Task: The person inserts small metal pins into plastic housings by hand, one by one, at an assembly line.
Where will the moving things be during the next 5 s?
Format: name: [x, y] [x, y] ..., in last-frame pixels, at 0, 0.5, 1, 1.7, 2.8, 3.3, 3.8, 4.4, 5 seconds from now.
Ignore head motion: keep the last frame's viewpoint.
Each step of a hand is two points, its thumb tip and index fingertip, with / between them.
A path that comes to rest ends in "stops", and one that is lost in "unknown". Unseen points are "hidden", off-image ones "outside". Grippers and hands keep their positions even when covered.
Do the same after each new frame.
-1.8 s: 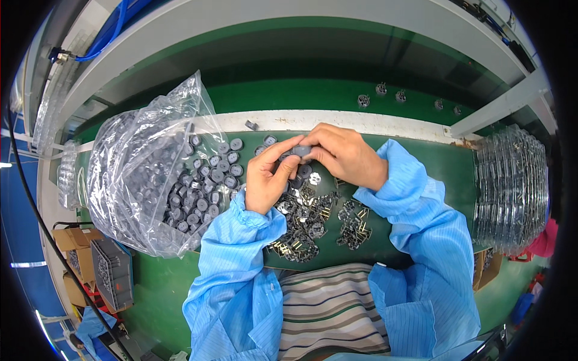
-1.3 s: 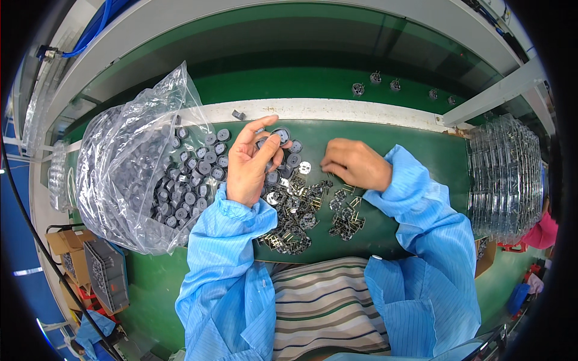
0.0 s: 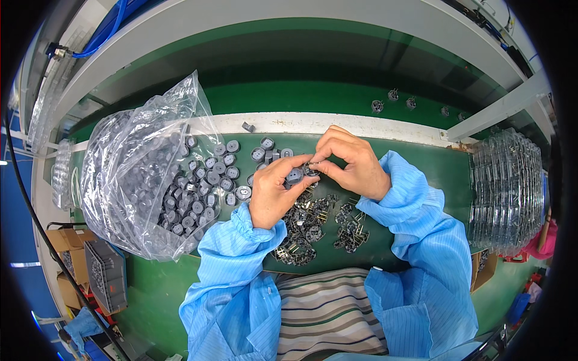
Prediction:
gray round plastic housing: [309, 171] [313, 172] [310, 171] [314, 171] [394, 110] stops
metal pin insert: [309, 168] [313, 168] [320, 167] [316, 169] [394, 108] stops
gray round plastic housing: [294, 175] [297, 177] [292, 176] hidden [296, 154] [309, 171] [308, 169] [311, 171] [374, 110]
metal pin insert: hidden hidden hidden hidden [328, 179] [308, 168] [314, 167] [311, 169] [374, 108]
gray round plastic housing: hidden hidden hidden hidden hidden [293, 182] [287, 182] [288, 182] [264, 154]
left hand: [315, 179]/[312, 156] [315, 181]/[310, 160] [316, 182]/[310, 160] [310, 177]/[313, 163] [300, 166]/[299, 138] [315, 179]/[310, 157] [313, 181]/[306, 160] [310, 175]/[305, 161] [270, 160]/[258, 143]
right hand: [316, 169]/[319, 162] [315, 172]/[320, 164] [321, 163]/[322, 157] [313, 174]/[307, 157] [337, 168]/[331, 163] [312, 166]/[317, 161] [317, 166]/[322, 159] [310, 170]/[315, 159] [365, 151]/[363, 143]

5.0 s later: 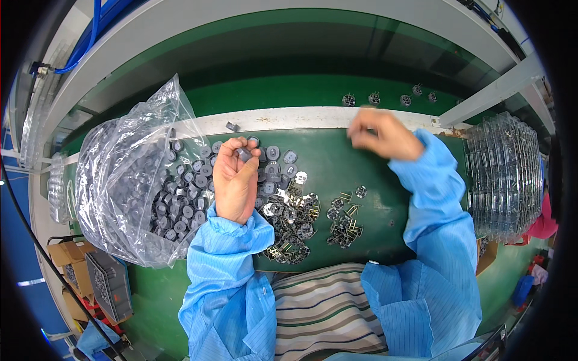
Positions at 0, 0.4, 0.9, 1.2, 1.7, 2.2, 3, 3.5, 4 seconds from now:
gray round plastic housing: [244, 154] [293, 164] [295, 171] [295, 173] [299, 162] [372, 100] stops
metal pin insert: [360, 191] [341, 164] [298, 166] [298, 169] [302, 159] [344, 97] stops
gray round plastic housing: hidden hidden hidden hidden hidden hidden [281, 163] [273, 145] [288, 162]
metal pin insert: hidden hidden hidden hidden hidden hidden [300, 177] [309, 160] [290, 160]
gray round plastic housing: hidden hidden hidden hidden hidden hidden hidden [262, 152] [277, 162]
left hand: [257, 158]/[244, 142] [297, 171]/[296, 144] [302, 175]/[295, 155] [299, 177]/[295, 158] [303, 176]/[290, 149] [286, 164]/[292, 147] [275, 168]/[282, 155] [281, 156]/[278, 134] [290, 168]/[289, 150]
right hand: [356, 143]/[353, 135] [346, 162]/[347, 157] [309, 166]/[309, 159] [308, 170]/[310, 163] [303, 158]/[299, 149] [321, 132]/[322, 126] [303, 173]/[303, 165] [311, 155]/[313, 151] [301, 157]/[305, 150]

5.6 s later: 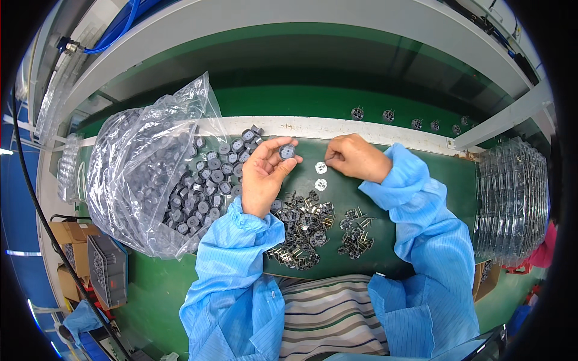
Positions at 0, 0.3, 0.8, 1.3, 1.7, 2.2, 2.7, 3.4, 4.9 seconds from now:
gray round plastic housing: [287, 152] [301, 160] [305, 167] [309, 167] [358, 104] [371, 105] stops
metal pin insert: [321, 168] [320, 168] [306, 164] [309, 166] [358, 102] [371, 103] stops
gray round plastic housing: hidden hidden hidden hidden hidden hidden [305, 169] [306, 168] [386, 113]
metal pin insert: [321, 184] [321, 184] [321, 184] [321, 184] [321, 184] [314, 176] [306, 168] [307, 165] [386, 111]
left hand: [294, 161]/[289, 138] [307, 169]/[297, 149] [313, 176]/[307, 154] [312, 176]/[305, 156] [288, 160]/[284, 133] [296, 175]/[303, 157] [309, 178]/[306, 159] [306, 176]/[305, 159] [286, 155]/[282, 138]
right hand: [328, 160]/[327, 156] [323, 168]/[317, 161] [313, 164]/[315, 158] [311, 164]/[313, 153] [362, 99]/[361, 94] [317, 177]/[319, 171] [310, 165]/[313, 158] [311, 165]/[315, 157] [311, 198]/[308, 188]

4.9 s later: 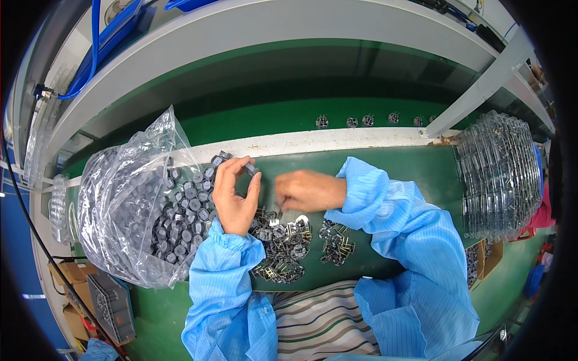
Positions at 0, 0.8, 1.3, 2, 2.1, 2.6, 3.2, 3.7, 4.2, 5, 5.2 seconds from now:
gray round plastic housing: [352, 122] [352, 122] [352, 122] [355, 116] [355, 115] [358, 110] [351, 115] stops
metal pin insert: [352, 121] [352, 121] [352, 121] [355, 115] [355, 114] [358, 108] [351, 113] stops
gray round plastic housing: [251, 169] [252, 179] [229, 164] [244, 163] [244, 162] [225, 164] [214, 172] [247, 194] [250, 200] [267, 147] [302, 115]
metal pin insert: hidden hidden [272, 189] [272, 189] [272, 189] [272, 189] [278, 172] [265, 187] [261, 195] [276, 142] [304, 112]
gray round plastic housing: hidden [258, 180] [228, 174] [238, 175] [238, 175] [234, 173] [243, 179] [264, 195] hidden hidden hidden
left hand: [255, 175]/[248, 158] [272, 182]/[265, 166] [239, 168]/[234, 153] [253, 173]/[244, 156] [253, 172]/[244, 156] [246, 167]/[236, 152] [229, 163]/[247, 150] [263, 172]/[270, 182] [269, 177]/[270, 191] [247, 170]/[244, 170] [222, 163]/[233, 155]
right hand: [287, 212]/[284, 202] [293, 173]/[290, 167] [282, 166]/[275, 154] [351, 123]/[350, 115] [353, 121]/[353, 116] [362, 99]/[366, 95] [285, 180]/[277, 172] [279, 183]/[278, 176] [281, 189]/[282, 183] [295, 133]/[291, 130] [316, 106]/[314, 103]

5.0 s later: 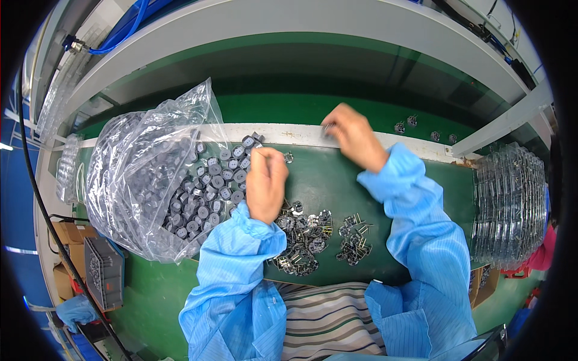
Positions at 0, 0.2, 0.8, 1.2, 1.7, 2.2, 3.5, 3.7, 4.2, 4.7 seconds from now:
gray round plastic housing: [327, 133] [350, 111] [416, 117] stops
metal pin insert: [327, 131] [350, 109] [416, 115] stops
gray round plastic housing: hidden hidden [280, 157] [291, 166] [293, 162] [290, 163] [358, 113] stops
metal pin insert: [288, 157] [288, 157] [309, 150] [291, 163] [293, 159] [290, 160] [395, 110] stops
gray round plastic housing: hidden hidden hidden hidden hidden hidden [275, 156] [272, 150] [292, 162] [293, 159]
left hand: [280, 156]/[276, 155] [255, 144]/[265, 139] [287, 161]/[278, 141] [300, 173]/[293, 151] [298, 170]/[293, 151] [295, 167]/[288, 152] [275, 162]/[275, 147] [272, 157]/[274, 139] [294, 168]/[287, 144] [296, 168]/[294, 147]
right hand: [331, 128]/[328, 125] [352, 106]/[352, 102] [308, 147]/[310, 143] [298, 161]/[304, 154] [298, 155]/[305, 150] [301, 158]/[303, 152] [305, 167]/[306, 161] [307, 164]/[309, 157] [297, 157]/[302, 152] [302, 153]/[304, 149]

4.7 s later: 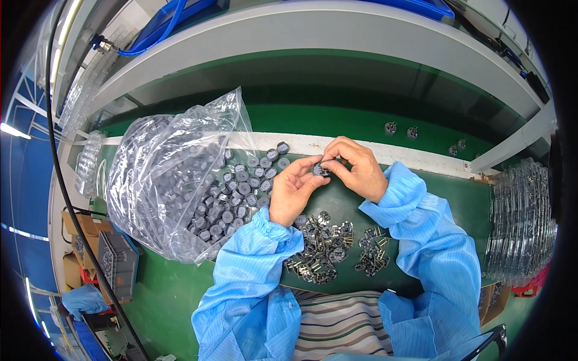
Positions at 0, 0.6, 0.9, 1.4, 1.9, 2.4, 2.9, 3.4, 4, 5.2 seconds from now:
gray round plastic housing: [321, 171] [334, 172] [333, 175] [333, 176] [336, 172] [386, 119] [399, 125] stops
metal pin insert: [322, 169] [343, 169] [347, 171] [343, 172] [336, 171] [386, 118] [399, 123] stops
gray round plastic housing: hidden hidden hidden hidden hidden hidden [309, 169] [286, 146] [318, 177] [367, 133]
metal pin insert: hidden hidden hidden hidden hidden hidden [325, 207] [334, 178] [321, 174] [367, 130]
left hand: [321, 178]/[320, 159] [321, 181]/[317, 164] [319, 183]/[317, 167] [322, 185]/[318, 168] [320, 181]/[315, 163] [302, 168]/[295, 148] [304, 175]/[309, 157] [286, 153]/[277, 135] [322, 182]/[316, 164] [293, 287]/[282, 231]
right hand: [327, 165]/[329, 160] [323, 174]/[329, 167] [323, 178]/[327, 172] [322, 176]/[330, 169] [319, 173]/[325, 163] [385, 113]/[386, 108] [328, 219]/[322, 207] [341, 187]/[339, 175] [324, 174]/[329, 165] [390, 259]/[385, 198]

